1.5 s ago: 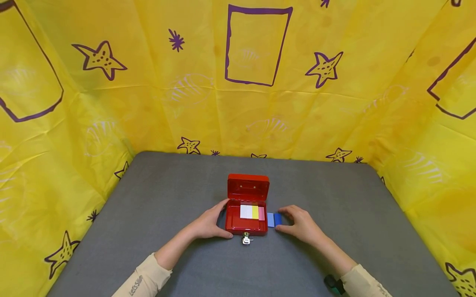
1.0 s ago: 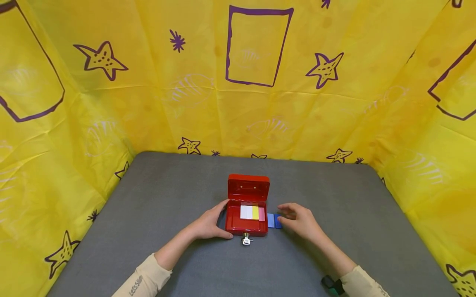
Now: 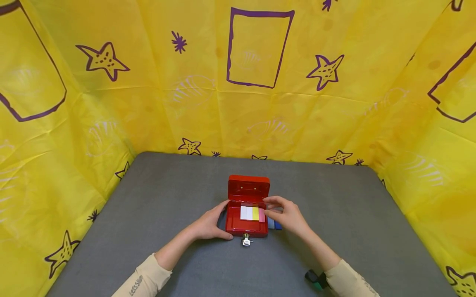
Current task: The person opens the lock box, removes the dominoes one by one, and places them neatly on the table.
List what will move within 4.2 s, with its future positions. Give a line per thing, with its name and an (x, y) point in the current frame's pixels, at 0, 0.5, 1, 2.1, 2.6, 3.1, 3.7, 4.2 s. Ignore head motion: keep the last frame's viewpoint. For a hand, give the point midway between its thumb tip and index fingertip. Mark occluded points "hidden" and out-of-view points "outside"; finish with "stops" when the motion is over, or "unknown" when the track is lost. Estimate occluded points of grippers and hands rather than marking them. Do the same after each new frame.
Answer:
right hand: (262, 209) (254, 209) (247, 211) (240, 215) (237, 216) (234, 218) (231, 218) (236, 215)

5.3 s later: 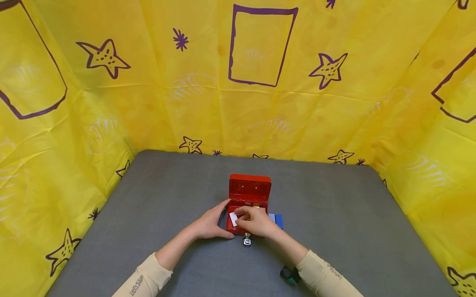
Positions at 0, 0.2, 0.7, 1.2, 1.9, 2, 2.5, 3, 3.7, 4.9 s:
white domino: (234, 219) (233, 219) (232, 219) (232, 219) (233, 220) (234, 218) (239, 216) (246, 215) (257, 214) (282, 217)
right hand: (232, 220) (231, 220) (231, 220) (229, 220) (230, 221) (231, 221) (236, 219) (243, 218) (254, 218) (281, 221)

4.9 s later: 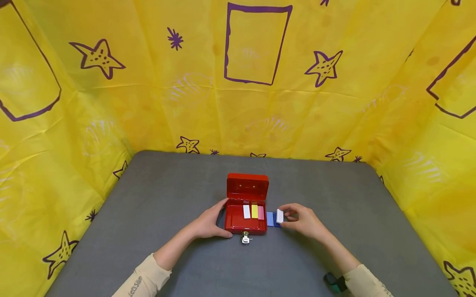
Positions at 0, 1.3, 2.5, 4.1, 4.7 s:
right hand: (278, 219) (283, 222) (283, 222) (283, 214) (278, 208)

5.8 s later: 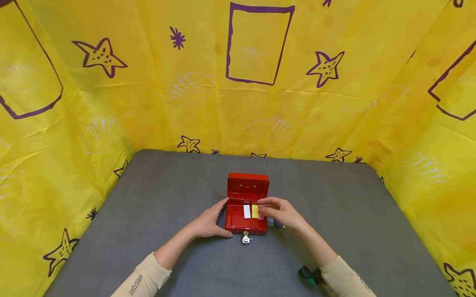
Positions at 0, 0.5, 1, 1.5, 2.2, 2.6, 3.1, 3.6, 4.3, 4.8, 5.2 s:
white domino: (247, 211) (247, 211) (247, 211) (246, 211) (243, 211) (240, 215) (239, 214) (239, 215) (234, 217) stops
right hand: (257, 208) (250, 209) (246, 211) (244, 212) (240, 214) (237, 216) (239, 215) (237, 216) (233, 218) (231, 220) (229, 220)

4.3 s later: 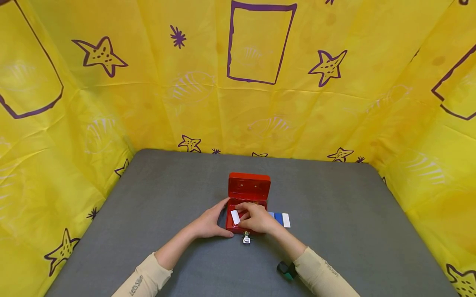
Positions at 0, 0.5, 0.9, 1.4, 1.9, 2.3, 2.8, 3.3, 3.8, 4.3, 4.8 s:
white domino: (235, 217) (234, 218) (233, 218) (234, 219) (237, 218) (240, 217) (246, 216) (254, 213) (264, 212) (274, 212) (284, 215)
right hand: (234, 218) (232, 220) (230, 220) (231, 221) (234, 220) (237, 220) (242, 219) (250, 217) (261, 214) (271, 215) (282, 218)

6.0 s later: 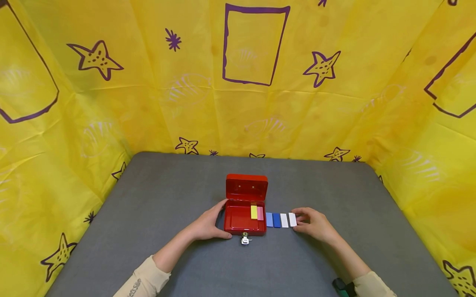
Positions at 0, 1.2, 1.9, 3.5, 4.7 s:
right hand: (291, 222) (291, 223) (291, 221) (270, 208) (252, 211)

